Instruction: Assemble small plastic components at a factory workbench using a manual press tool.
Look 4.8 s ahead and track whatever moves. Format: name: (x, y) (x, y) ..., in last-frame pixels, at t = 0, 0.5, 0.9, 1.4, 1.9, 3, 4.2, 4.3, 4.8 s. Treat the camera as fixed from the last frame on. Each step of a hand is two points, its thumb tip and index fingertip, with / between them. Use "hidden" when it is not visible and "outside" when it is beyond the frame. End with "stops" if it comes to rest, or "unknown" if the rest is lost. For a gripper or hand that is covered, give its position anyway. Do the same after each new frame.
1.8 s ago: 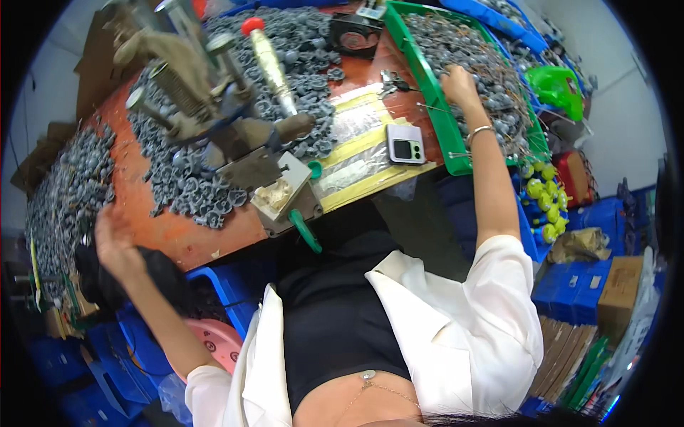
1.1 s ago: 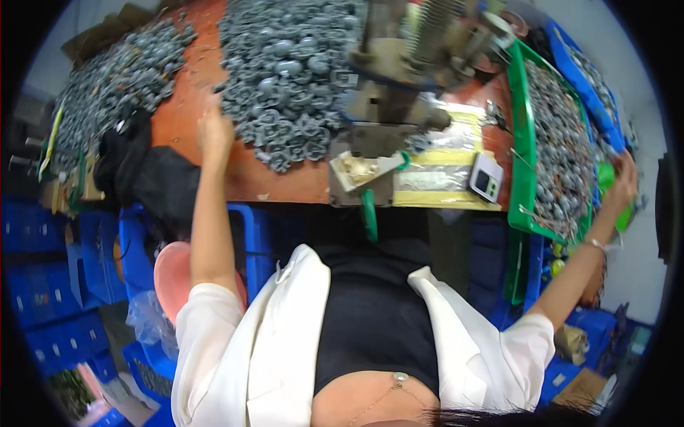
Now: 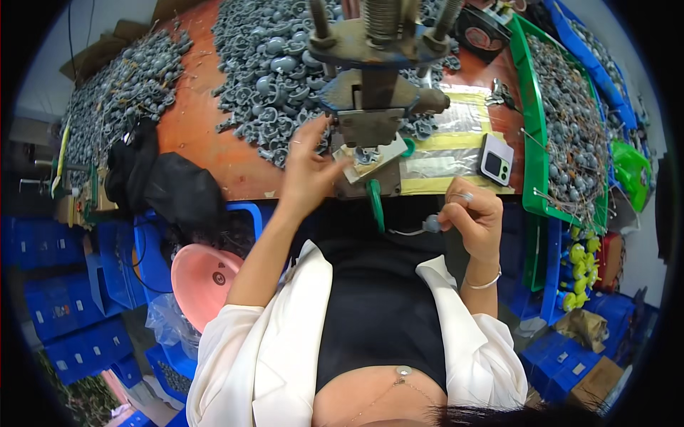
press lever with red knob: hidden hidden hidden hidden hidden hidden (451, 32) (455, 37) (408, 25)
wire with grey bead: (431, 224) (422, 214) (372, 198) (379, 197) (378, 202) (366, 184) (388, 181) stops
grey plastic half shell: hidden (216, 127) (328, 179) (360, 179) (366, 188) (358, 181) (370, 148) (365, 150) (364, 156)
left hand: (344, 161)/(328, 132) (220, 132)/(218, 121) (336, 183)/(333, 165) (356, 189)/(356, 172) (362, 196)/(364, 177) (361, 191)/(357, 173) (357, 163)/(358, 154) (356, 164)/(356, 154) (353, 189)/(351, 187)
right hand: (448, 204)/(444, 211) (430, 209)/(425, 212) (385, 202)/(392, 209) (390, 201)/(402, 211) (386, 204)/(396, 214) (365, 179)/(370, 169) outside (465, 36)/(460, 16) (520, 112)/(523, 94)

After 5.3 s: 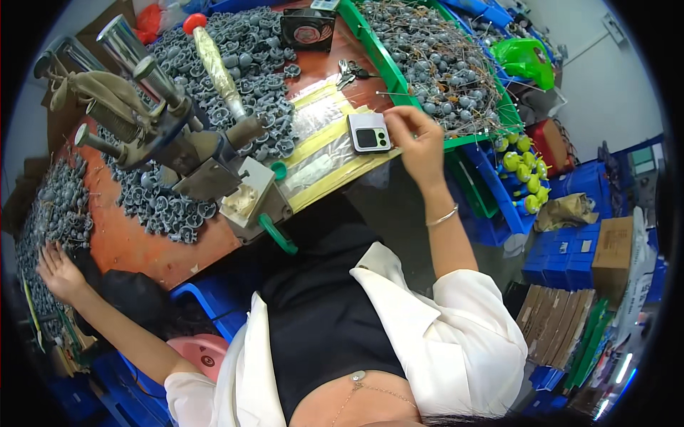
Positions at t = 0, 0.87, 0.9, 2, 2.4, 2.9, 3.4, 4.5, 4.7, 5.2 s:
wire with grey bead: hidden (453, 64) (453, 62) (470, 17) (359, 131) (312, 241) (272, 233) (274, 243) (279, 235) (259, 223)
grey plastic dome shell: hidden (175, 202) (173, 201) (223, 205) (238, 197) stops
grey plastic half shell: hidden hidden hidden hidden hidden (173, 236) (204, 234) (262, 227) (274, 212) (250, 219)
left hand: (45, 258)/(46, 242) (190, 204)/(187, 194) (188, 205)/(185, 195) (250, 208)/(237, 204) (259, 200)/(252, 193) (181, 243)/(179, 235) (204, 239)/(196, 220) (263, 245)/(261, 230) (194, 241)/(201, 229) (253, 228)/(240, 213)
right hand: (394, 115)/(392, 113) (477, 29)/(476, 40) (471, 31)/(473, 43) (468, 9)/(462, 1) (456, 97)/(437, 76) (324, 233)/(311, 232) (278, 231)/(283, 239) (272, 213)/(273, 222) (278, 195)/(280, 197) (261, 209)/(262, 203)

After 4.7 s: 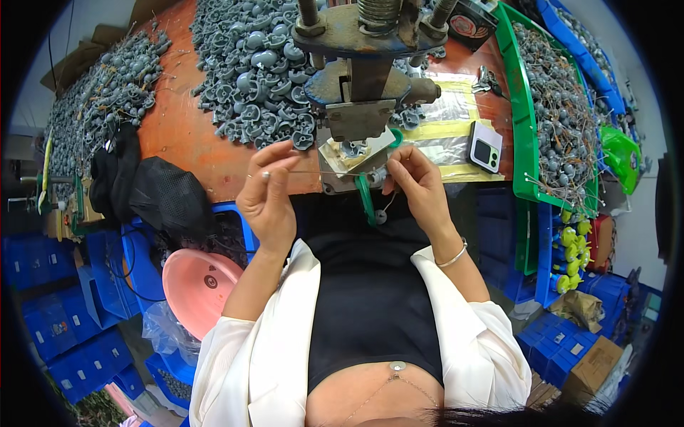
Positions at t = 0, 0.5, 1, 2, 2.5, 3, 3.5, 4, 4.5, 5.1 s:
press lever with red knob: hidden hidden hidden (430, 208) outside hidden hidden hidden hidden hidden
wire with grey bead: (379, 203) (359, 179) (358, 162) (359, 163) (395, 210) hidden hidden hidden hidden hidden
wire with grey bead: hidden hidden hidden hidden hidden (567, 104) (603, 105) (447, 204) (414, 215) (400, 201)
grey plastic dome shell: (353, 148) (353, 148) (353, 148) (353, 148) (380, 245) hidden hidden hidden hidden hidden
grey plastic half shell: (378, 176) (351, 171) (354, 149) (347, 143) (357, 234) hidden hidden hidden hidden hidden
grey plastic dome shell: hidden hidden hidden hidden hidden (272, 156) (267, 158) (316, 150) (350, 145) (352, 149)
left hand: (286, 168)/(299, 159) (349, 182)/(345, 160) (347, 159)/(345, 147) (338, 156)/(339, 145) (319, 232)/(330, 245) (205, 142)/(202, 131) (281, 158)/(261, 144) (332, 158)/(325, 135) (351, 150)/(338, 128) (321, 91)/(324, 83)
right hand: (392, 162)/(390, 164) (366, 166)/(370, 162) (361, 165)/(367, 146) (397, 232)/(432, 207) (515, 115)/(509, 109) (568, 96)/(568, 99) (621, 110)/(621, 104) (501, 205)/(491, 205) (428, 218)/(430, 218) (421, 199)/(417, 189)

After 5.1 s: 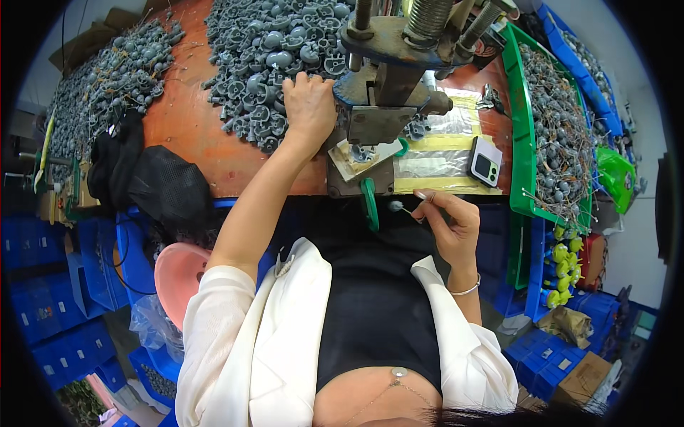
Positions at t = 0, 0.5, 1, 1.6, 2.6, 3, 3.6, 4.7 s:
wire with grey bead: (404, 207) (395, 208) (366, 181) (369, 191) (404, 197) (370, 187) (362, 168) (362, 176)
grey plastic half shell: hidden (304, 82) (340, 164) (363, 178) (395, 181) (363, 181) (356, 156) (354, 150)
left hand: (331, 97)/(334, 89) (323, 100)/(326, 90) (329, 175)/(333, 155) (340, 185)/(354, 171) (319, 173)/(311, 151) (363, 192)/(360, 175) (351, 163)/(351, 150) (347, 165)/(347, 154)
right hand: (424, 207)/(421, 196) (415, 205)/(409, 197) (375, 184)/(386, 194) (382, 197)/(388, 201) (401, 173)/(402, 171) (373, 182)/(379, 174) (375, 167)/(381, 165) (424, 269)/(456, 246)

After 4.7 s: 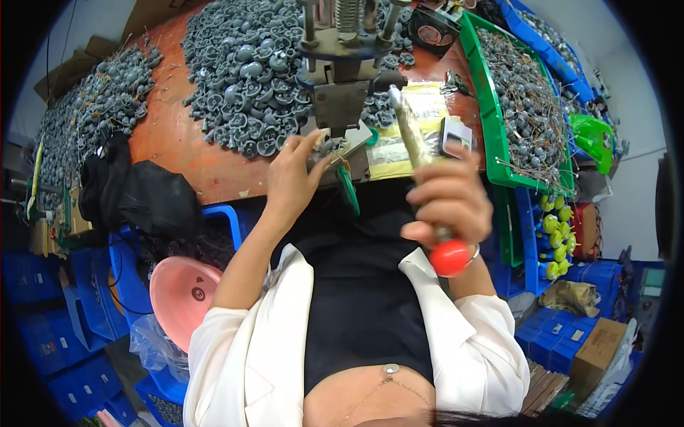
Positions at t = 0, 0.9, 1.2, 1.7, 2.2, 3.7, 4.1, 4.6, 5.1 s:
press lever with red knob: (424, 173) (366, 28) (366, 28) (366, 28) hidden hidden hidden hidden hidden
wire with grey bead: hidden hidden (510, 118) (595, 113) (426, 177) (390, 197) (374, 200) (343, 181) (338, 178)
grey plastic dome shell: hidden hidden (244, 142) (235, 147) (266, 147) (339, 144) stops
grey plastic half shell: hidden hidden hidden hidden hidden (221, 137) (230, 141) (263, 141) (316, 163)
left hand: (325, 158)/(324, 147) (171, 131)/(165, 117) (252, 148)/(244, 133) (242, 145)/(237, 135) (258, 141)/(264, 134) (225, 141)/(220, 132) (233, 147)/(229, 140) (263, 153)/(262, 145) (306, 166)/(304, 147)
right hand: (407, 231)/(435, 206) (503, 138)/(498, 137) (510, 113)/(516, 121) (608, 99)/(604, 100) (465, 156)/(453, 150) (394, 197)/(386, 201) (380, 206)/(380, 216) (350, 183)/(359, 188) (347, 182)/(355, 186)

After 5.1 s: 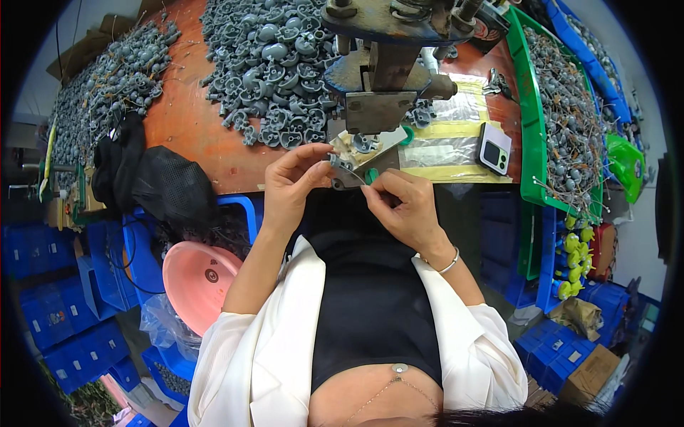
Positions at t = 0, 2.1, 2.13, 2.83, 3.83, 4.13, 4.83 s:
wire with grey bead: (362, 183) (374, 158) (375, 158) (383, 192) hidden hidden hidden
wire with grey bead: hidden hidden hidden hidden (553, 117) (549, 105) (506, 180)
grey plastic dome shell: (364, 142) (364, 142) (364, 142) (358, 198) hidden hidden hidden
grey plastic half shell: (339, 163) (363, 138) (364, 138) (349, 190) hidden hidden hidden
grey plastic dome shell: hidden hidden hidden hidden hidden (251, 135) (322, 139)
left hand: (328, 166)/(327, 145) (357, 152)/(357, 142) (357, 152)/(357, 142) (353, 209)/(354, 221) (240, 139)/(228, 126) (256, 144)/(247, 128) (331, 154)/(331, 135)
right hand: (371, 187)/(380, 192) (449, 11)/outside (451, 7)/outside (479, 107)/(478, 96) (558, 106)/(552, 107) (550, 95)/(546, 103) (581, 177)/(560, 166)

